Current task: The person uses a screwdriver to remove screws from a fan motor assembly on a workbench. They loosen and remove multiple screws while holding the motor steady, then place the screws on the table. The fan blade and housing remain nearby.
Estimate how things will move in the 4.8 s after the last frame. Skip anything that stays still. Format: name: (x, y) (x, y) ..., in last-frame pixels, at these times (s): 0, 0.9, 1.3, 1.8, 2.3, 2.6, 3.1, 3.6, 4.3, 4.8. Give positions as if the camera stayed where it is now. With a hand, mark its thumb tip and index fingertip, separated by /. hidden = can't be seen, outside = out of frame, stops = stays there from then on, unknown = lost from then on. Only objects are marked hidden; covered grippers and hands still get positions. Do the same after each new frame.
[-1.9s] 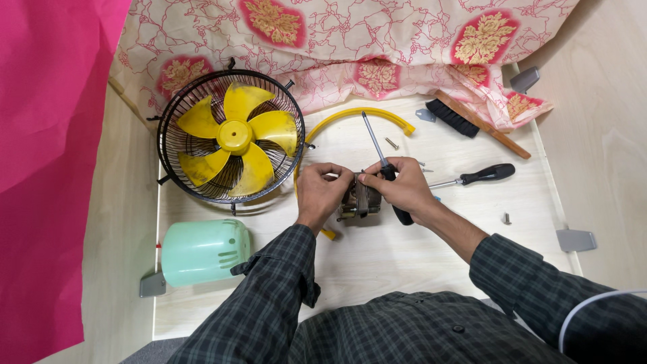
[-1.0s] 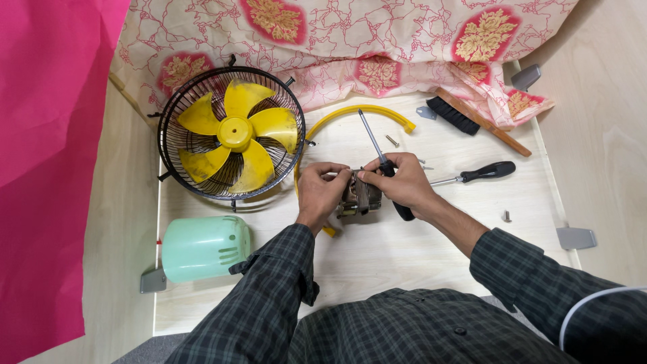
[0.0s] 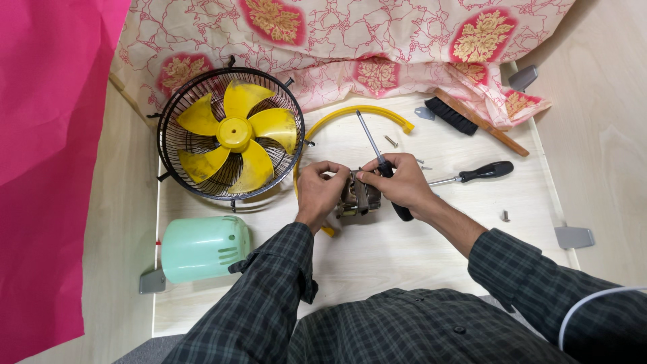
black-handled Phillips screwdriver: (384, 165) (384, 165) (389, 161) (422, 168) (419, 166) (418, 167) (421, 165) (420, 163) (429, 159) (382, 160)
right hand: (359, 177)/(363, 175) (360, 175)/(362, 173) (379, 178)/(369, 164) (432, 175)/(411, 166) (425, 173)/(407, 167) (423, 174)/(406, 169) (431, 176)/(409, 159) (428, 172)/(422, 158) (409, 170)/(412, 175) (364, 171)/(367, 168)

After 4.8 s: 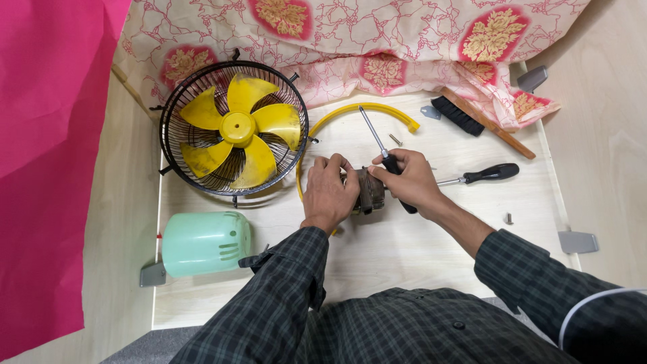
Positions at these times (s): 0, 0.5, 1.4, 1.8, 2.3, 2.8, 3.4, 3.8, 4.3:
left hand: (352, 172)/(346, 172) (351, 167)/(343, 176) (349, 171)/(349, 177) (352, 171)/(348, 178) (351, 169)/(342, 181) (351, 169)/(349, 176) (349, 176)/(346, 169) (346, 164)/(345, 173) (342, 161)/(343, 173)
right hand: (369, 170)/(373, 167) (364, 177)/(365, 176) (365, 178)/(368, 177) stops

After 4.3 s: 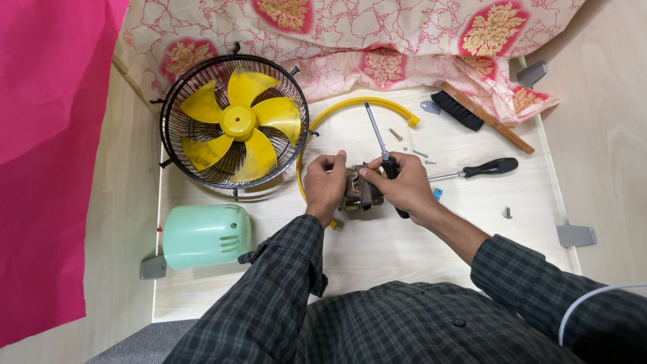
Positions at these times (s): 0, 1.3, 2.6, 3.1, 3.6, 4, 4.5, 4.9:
black-handled Phillips screwdriver: (387, 160) (396, 155) (423, 169) (425, 164) (426, 163) (425, 170) (396, 159) (384, 162)
left hand: (342, 154)/(342, 166) (352, 162)/(349, 170) (349, 168)/(351, 169) stops
right hand: (363, 173)/(368, 173) (370, 173)/(372, 170) (428, 179)/(413, 165) (430, 177)/(414, 163) (435, 171)/(421, 159) (433, 182)/(422, 168) (376, 168)/(377, 171) (368, 169)/(370, 172)

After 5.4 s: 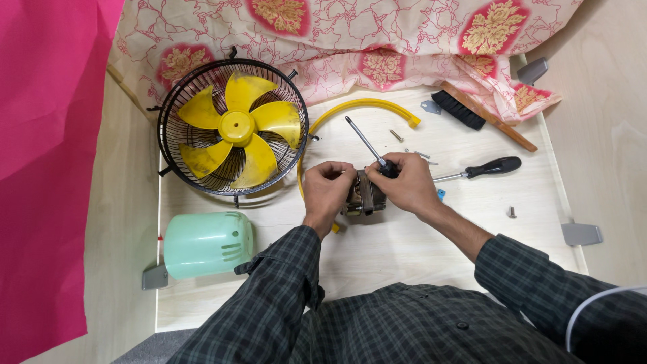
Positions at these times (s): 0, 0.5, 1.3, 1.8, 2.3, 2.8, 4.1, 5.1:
black-handled Phillips screwdriver: (385, 165) (386, 165) (386, 164) (385, 164) (396, 165) (391, 164) (425, 171) (424, 160)
right hand: (369, 170)/(374, 176) (368, 170)/(373, 175) (369, 170)/(372, 175) (369, 172)/(370, 174) (375, 177)/(373, 175) (366, 181)/(371, 176) (427, 184)/(414, 173) (430, 172)/(411, 153)

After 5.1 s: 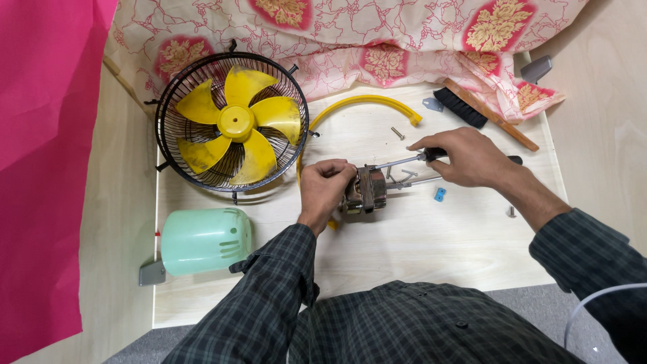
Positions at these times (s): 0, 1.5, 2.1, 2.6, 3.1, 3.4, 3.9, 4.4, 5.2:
black-handled Phillips screwdriver: (426, 156) (433, 153) (406, 161) stops
right hand: (432, 167)/(413, 148) (427, 168)/(432, 166) (368, 175)/(376, 174) (366, 175)/(372, 175) stops

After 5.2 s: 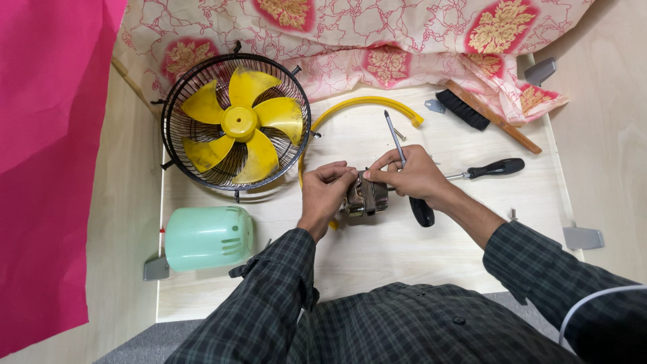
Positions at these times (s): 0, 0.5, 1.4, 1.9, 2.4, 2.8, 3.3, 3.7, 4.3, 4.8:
black-handled Phillips screwdriver: (406, 168) (424, 172) (428, 172) (428, 172) (428, 175) (428, 176) (430, 170) (431, 166) (429, 165) (428, 159)
right hand: (367, 176)/(372, 177) (419, 182)/(401, 154) (435, 185)/(411, 169) (435, 186)/(410, 169) (432, 188)/(411, 172) (435, 188)/(408, 173) (435, 180)/(417, 157) (436, 175)/(425, 165) (430, 180)/(413, 167) (408, 165)/(406, 162)

